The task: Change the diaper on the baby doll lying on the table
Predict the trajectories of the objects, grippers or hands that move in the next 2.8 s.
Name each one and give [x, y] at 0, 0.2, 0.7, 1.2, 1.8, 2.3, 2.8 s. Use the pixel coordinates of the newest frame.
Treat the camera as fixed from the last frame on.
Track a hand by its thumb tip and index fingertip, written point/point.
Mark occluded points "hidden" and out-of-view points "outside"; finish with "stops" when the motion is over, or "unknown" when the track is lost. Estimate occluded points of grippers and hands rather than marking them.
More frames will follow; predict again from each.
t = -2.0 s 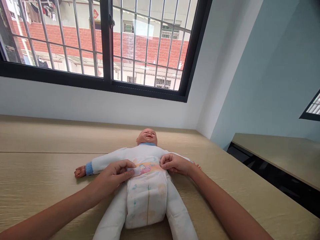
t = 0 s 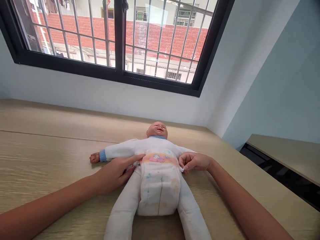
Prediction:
right hand: [185, 171]/[183, 168] [184, 169]/[183, 167] [180, 163]/[180, 164] [176, 163]/[180, 165] stops

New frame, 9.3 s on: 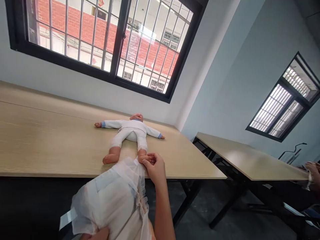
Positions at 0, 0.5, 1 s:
white printed diaper: [115, 200] [114, 205] [115, 209]
right hand: [144, 160]/[146, 156] [145, 158]/[148, 155] [140, 161]/[140, 151]

